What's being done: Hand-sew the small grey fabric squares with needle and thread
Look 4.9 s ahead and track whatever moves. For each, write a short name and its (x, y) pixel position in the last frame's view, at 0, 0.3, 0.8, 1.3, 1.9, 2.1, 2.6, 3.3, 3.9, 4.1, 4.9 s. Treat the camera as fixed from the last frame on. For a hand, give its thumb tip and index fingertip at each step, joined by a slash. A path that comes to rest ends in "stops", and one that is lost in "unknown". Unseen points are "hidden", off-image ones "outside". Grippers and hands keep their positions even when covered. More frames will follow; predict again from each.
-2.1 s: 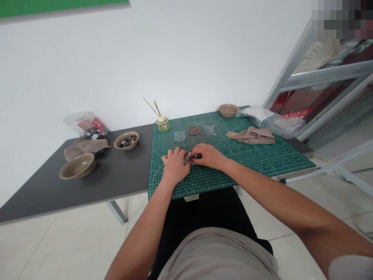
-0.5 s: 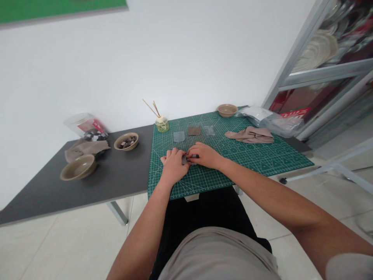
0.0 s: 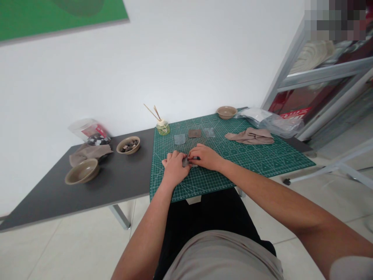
left hand: (190, 164)/(187, 158) (190, 164)/(187, 158) (191, 164)/(187, 158) (190, 164)/(187, 159) (190, 164)/(187, 158) (191, 163)/(187, 159) (182, 158)/(181, 152) (190, 165)/(187, 158) stops

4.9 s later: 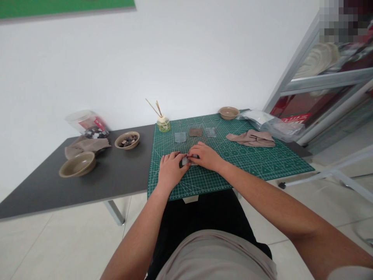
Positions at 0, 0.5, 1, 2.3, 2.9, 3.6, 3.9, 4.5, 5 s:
black-handled thread snips: (194, 156) (193, 156) (194, 156) (193, 159) (195, 158) (194, 155) (195, 158) (194, 158) (197, 146)
small grey fabric square: (186, 161) (186, 161) (186, 161) (185, 161) (187, 160) (187, 160) (185, 161) (190, 157) (192, 149)
left hand: (188, 163)/(186, 155) (189, 163)/(186, 155) (188, 163)/(186, 155) (188, 163)/(186, 156) (188, 163)/(186, 155) (189, 163)/(186, 155) (189, 163)/(186, 155) (185, 162)/(183, 160) (176, 153)/(175, 155)
right hand: (189, 159)/(190, 160) (189, 159)/(190, 160) (190, 159)/(191, 160) (189, 162)/(190, 163) (191, 160)/(195, 161) (190, 158)/(191, 159) (191, 160)/(188, 161) (189, 164)/(188, 155) (195, 149)/(194, 147)

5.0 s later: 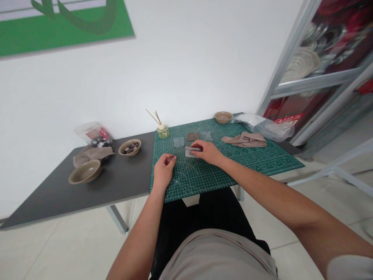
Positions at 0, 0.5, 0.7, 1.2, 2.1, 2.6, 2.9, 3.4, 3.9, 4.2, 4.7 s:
black-handled thread snips: (195, 149) (194, 148) (193, 148) (196, 149) (181, 155) stops
narrow grey fabric strip: (171, 157) (170, 157) (174, 159) (178, 153) stops
left hand: (175, 157)/(175, 158) (177, 159)/(173, 156) (177, 159)/(174, 159) (181, 153)/(179, 154) stops
right hand: (193, 152)/(192, 150) (192, 152)/(190, 150) (192, 150)/(191, 150) (192, 151)/(190, 150) (184, 157)/(175, 152) (187, 157)/(177, 151) stops

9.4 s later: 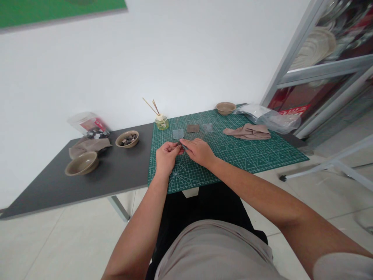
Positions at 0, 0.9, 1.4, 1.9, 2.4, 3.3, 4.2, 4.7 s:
black-handled thread snips: (184, 145) (184, 145) (183, 146) (184, 145) (184, 145) (191, 142) stops

